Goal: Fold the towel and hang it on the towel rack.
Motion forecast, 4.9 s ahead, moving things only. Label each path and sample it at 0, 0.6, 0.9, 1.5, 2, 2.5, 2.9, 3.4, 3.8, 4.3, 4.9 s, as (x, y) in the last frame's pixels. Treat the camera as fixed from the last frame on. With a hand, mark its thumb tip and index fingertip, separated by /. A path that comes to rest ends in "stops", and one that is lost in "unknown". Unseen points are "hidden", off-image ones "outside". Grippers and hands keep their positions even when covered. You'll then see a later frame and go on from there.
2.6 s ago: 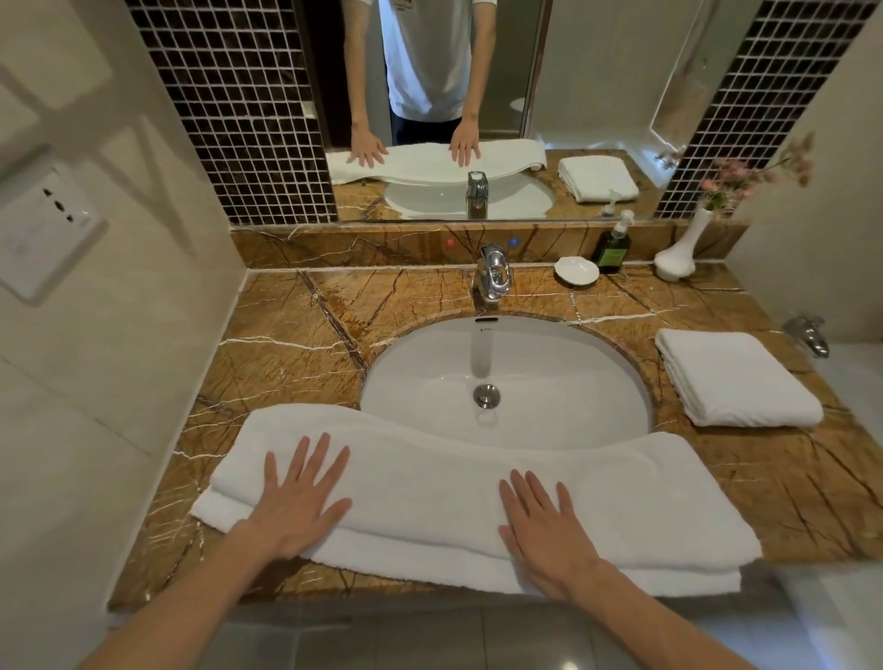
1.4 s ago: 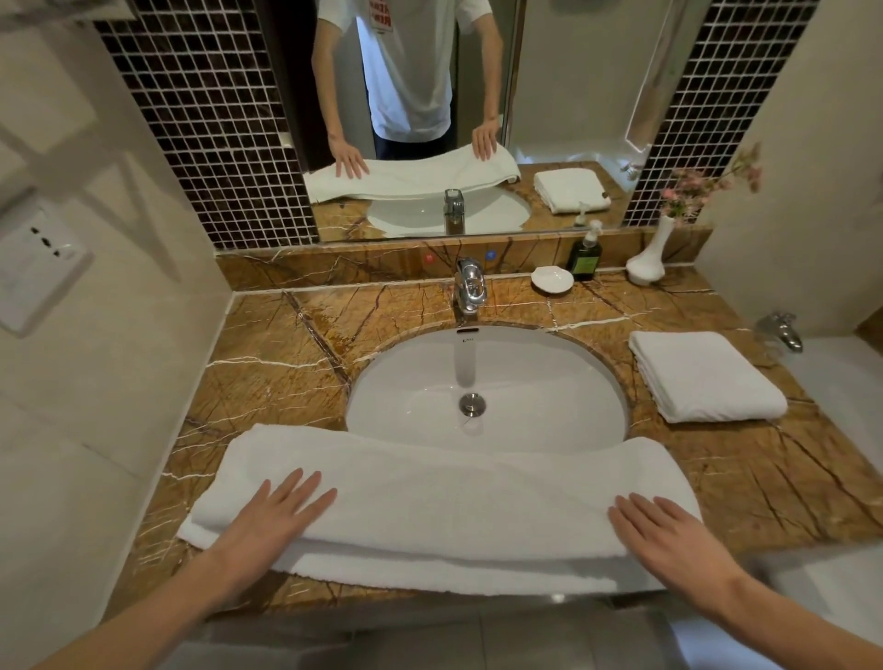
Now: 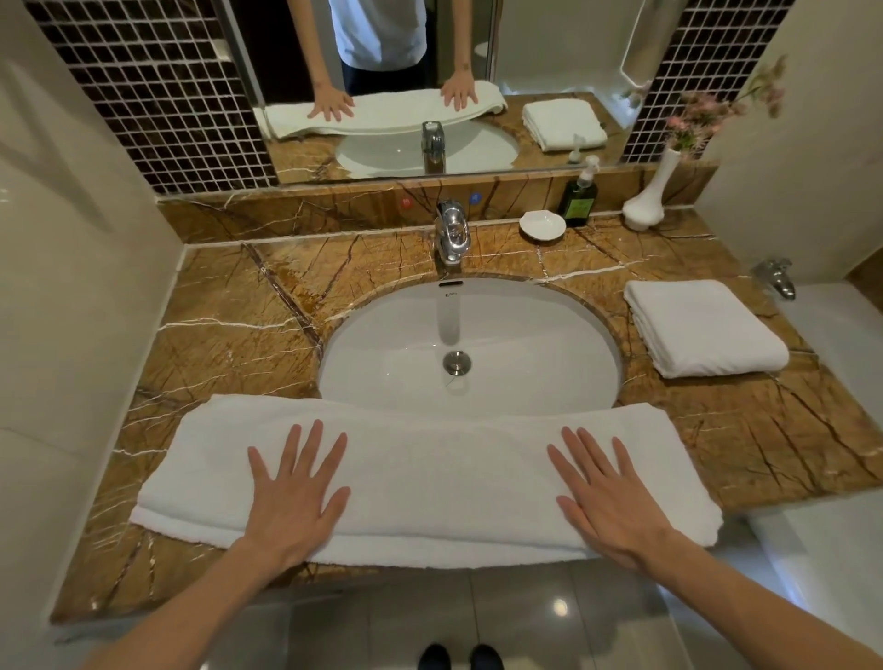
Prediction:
white hand towel: (430, 483) (414, 475) (579, 464) stops
white hand towel: (704, 327) (704, 327) (704, 327) (704, 327) (708, 320) (723, 320) (740, 315) (765, 332) (759, 344) (770, 385) (761, 390)
left hand: (346, 483)/(337, 440) (327, 484)/(318, 444) (374, 454)/(370, 403) (665, 375)/(650, 330) (709, 342)/(675, 317) (701, 330)/(689, 331) (717, 311)/(710, 303) (769, 340)/(779, 317) (784, 347)/(788, 346) (819, 400)/(803, 360) (830, 410)/(800, 372)
right hand: (562, 487)/(562, 449) (544, 465)/(541, 430) (557, 440)/(563, 433) (726, 389)/(715, 380) (761, 353)/(763, 326) (722, 329)/(720, 324) (739, 323)/(729, 320) (807, 244)/(794, 250) (810, 326)/(818, 308) (849, 413)/outside (822, 417)/(846, 378)

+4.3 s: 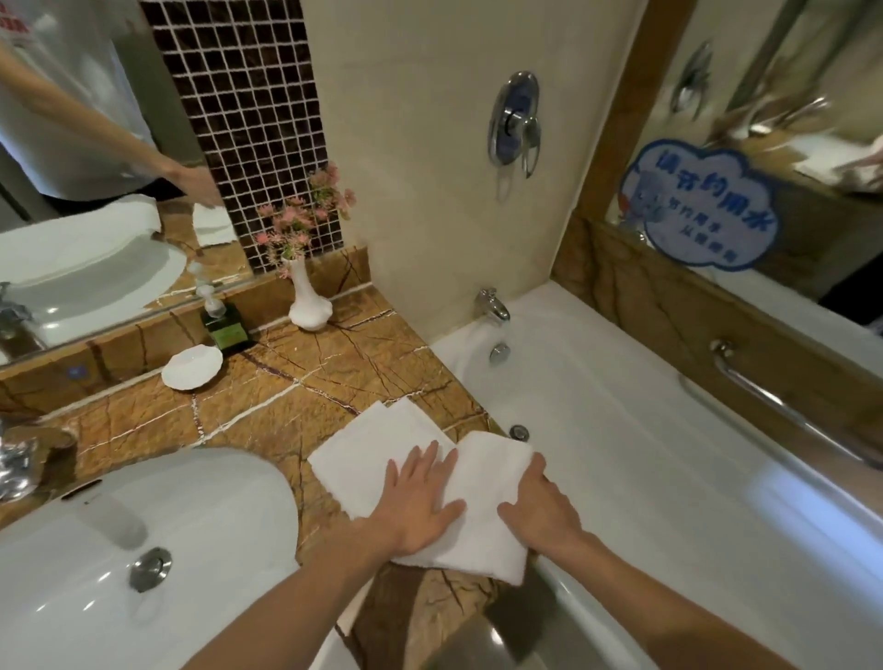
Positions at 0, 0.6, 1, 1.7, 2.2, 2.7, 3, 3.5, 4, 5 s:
white hand towel: (435, 486) (429, 495) (396, 455) (378, 437) (369, 445) (361, 437) (374, 426) (396, 400) (340, 374) (51, 472)
left hand: (465, 497)/(455, 447) (470, 510)/(459, 457) (430, 464)/(417, 423) (350, 483)/(362, 464) (299, 447)/(277, 436) (450, 453)/(381, 403) (452, 465)/(410, 416) (353, 396)/(371, 371) (320, 319)/(329, 317) outside
right hand: (494, 496)/(529, 455) (481, 504)/(491, 450) (440, 484)/(444, 432) (363, 505)/(360, 460) (329, 452)/(336, 442) (413, 363)/(415, 373) (455, 302)/(452, 300) (488, 312)/(501, 299) (452, 380)/(457, 371) (182, 326)/(197, 332)

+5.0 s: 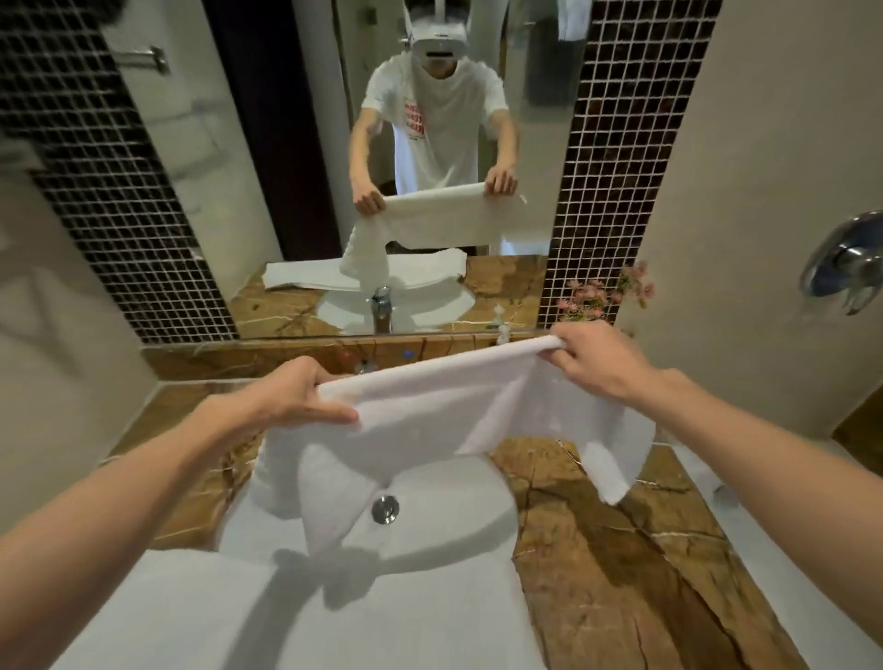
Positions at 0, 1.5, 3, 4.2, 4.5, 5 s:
white hand towel: (441, 407) (257, 514) (254, 639) (242, 644) (240, 645) (243, 659)
left hand: (362, 421)/(334, 422) (82, 499)/(90, 493) (35, 633)/(88, 573) (123, 616)/(143, 554) (134, 630)/(146, 562) (129, 646)/(139, 576)
right hand: (540, 350)/(550, 357) (453, 481)/(462, 470) outside/(492, 667) (398, 632)/(416, 581) (379, 653)/(414, 584) (391, 665)/(424, 603)

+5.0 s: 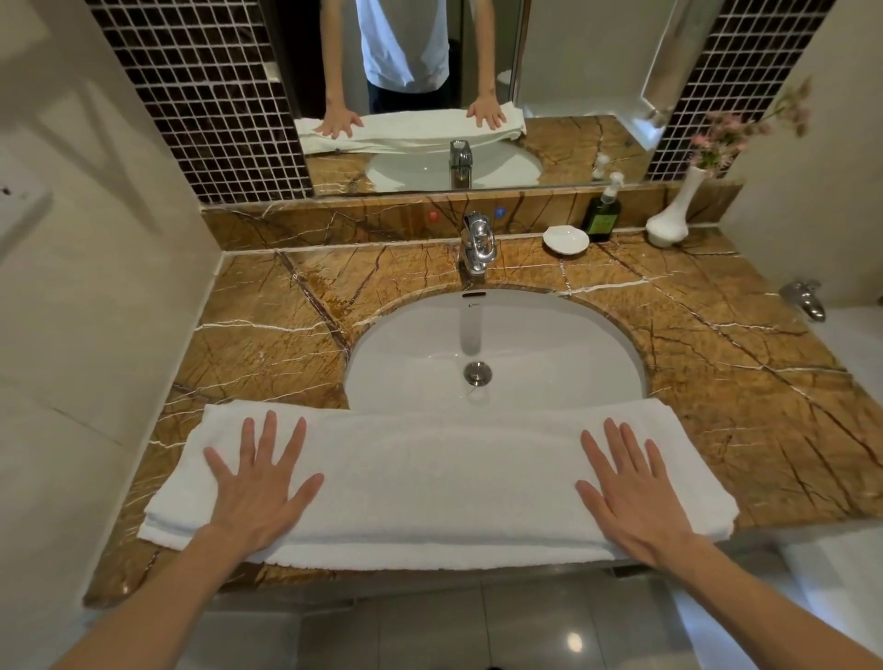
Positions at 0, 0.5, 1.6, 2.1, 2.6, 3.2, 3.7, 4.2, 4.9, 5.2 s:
white hand towel: (441, 478) (434, 469) (434, 469) (434, 469) (434, 469) (434, 469) (499, 484) (489, 482) (457, 424) (447, 410)
left hand: (322, 474)/(299, 421) (337, 463)/(315, 409) (375, 462)/(358, 439) (419, 467)/(399, 482) (459, 499)/(414, 483) (464, 496)/(414, 489) (484, 485)/(431, 490) (439, 480)/(408, 522) (412, 385)/(396, 378) (370, 324)/(348, 316)
right hand: (581, 476)/(591, 429) (562, 469)/(562, 420) (468, 431)/(480, 431) (480, 420)/(452, 394) (483, 442)/(471, 416) (489, 443)/(487, 432) (492, 445)/(489, 431) (480, 441)/(466, 417) (427, 356)/(426, 391) (382, 287)/(379, 363)

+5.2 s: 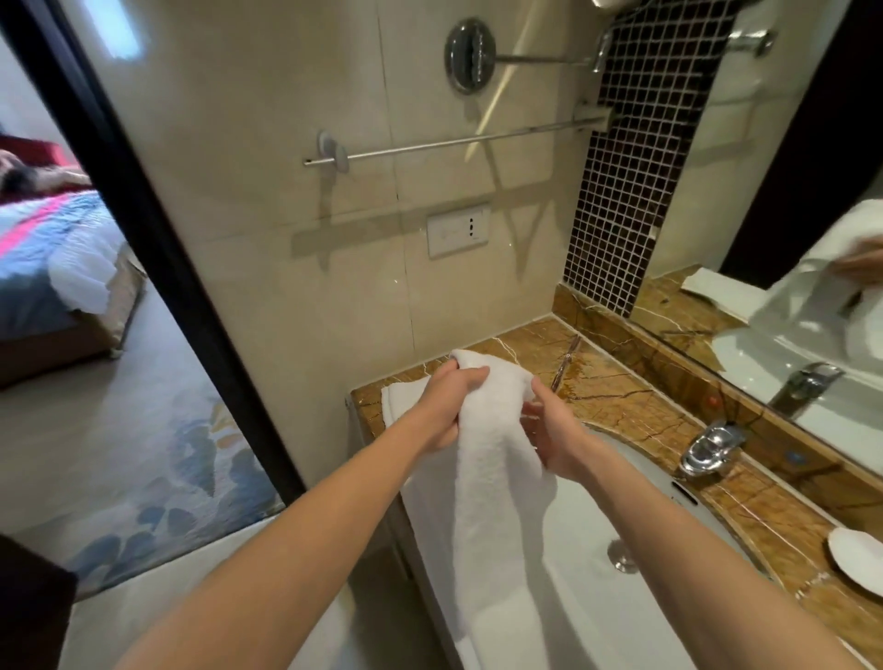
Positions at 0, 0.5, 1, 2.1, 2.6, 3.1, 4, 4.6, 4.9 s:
white hand towel: (490, 463) (435, 327) (359, 207) (412, 9) (408, 50) (434, 88) (432, 167) (442, 183) (435, 201)
left hand: (487, 375)/(491, 367) (411, 223)/(433, 228) outside outside outside outside (372, 68)/(387, 67) (396, 102)/(392, 91) (400, 118)/(396, 114)
right hand: (531, 375)/(499, 413) (468, 230)/(437, 258) (408, 6)/(366, 78) outside outside outside (470, 52)/(470, 65) (479, 76)/(491, 81) (483, 106)/(485, 107)

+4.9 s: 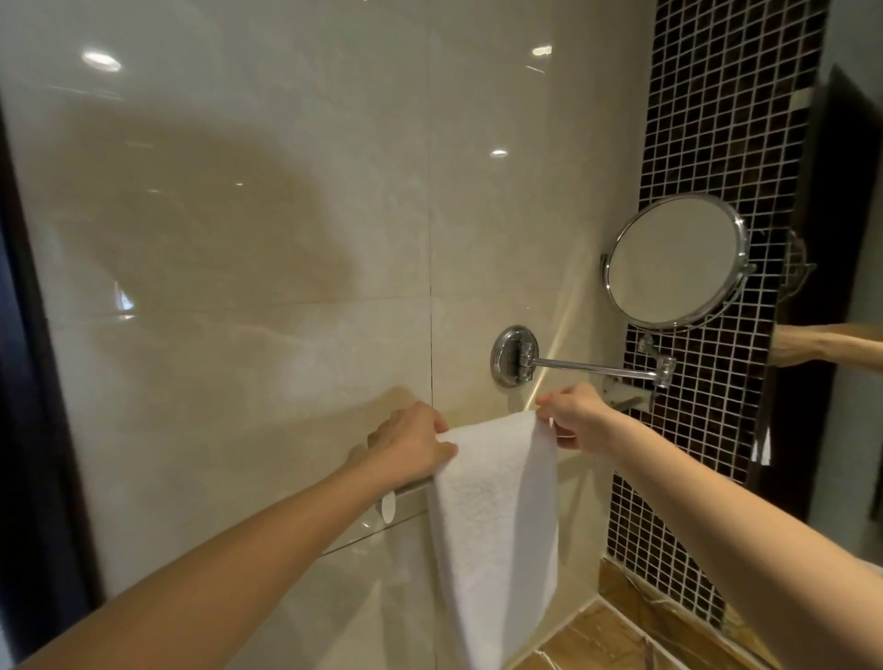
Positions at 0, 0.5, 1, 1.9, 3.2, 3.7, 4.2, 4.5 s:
white hand towel: (497, 532) (494, 546) (493, 552) (493, 560) (482, 548) (487, 540) (475, 536) (487, 542)
left hand: (461, 444)/(449, 430) (464, 461)/(447, 451) (463, 459)/(455, 454) (461, 616)/(433, 585) (460, 652)/(447, 658) (465, 662)/(451, 668) (453, 658)/(429, 649) (462, 661)/outside
right hand: (543, 415)/(540, 410) (539, 434)/(533, 441) (472, 436)/(491, 465) (473, 442)/(485, 466) (462, 452)/(464, 451) (461, 452)/(458, 452) (458, 450)/(449, 440) (457, 457)/(461, 459)

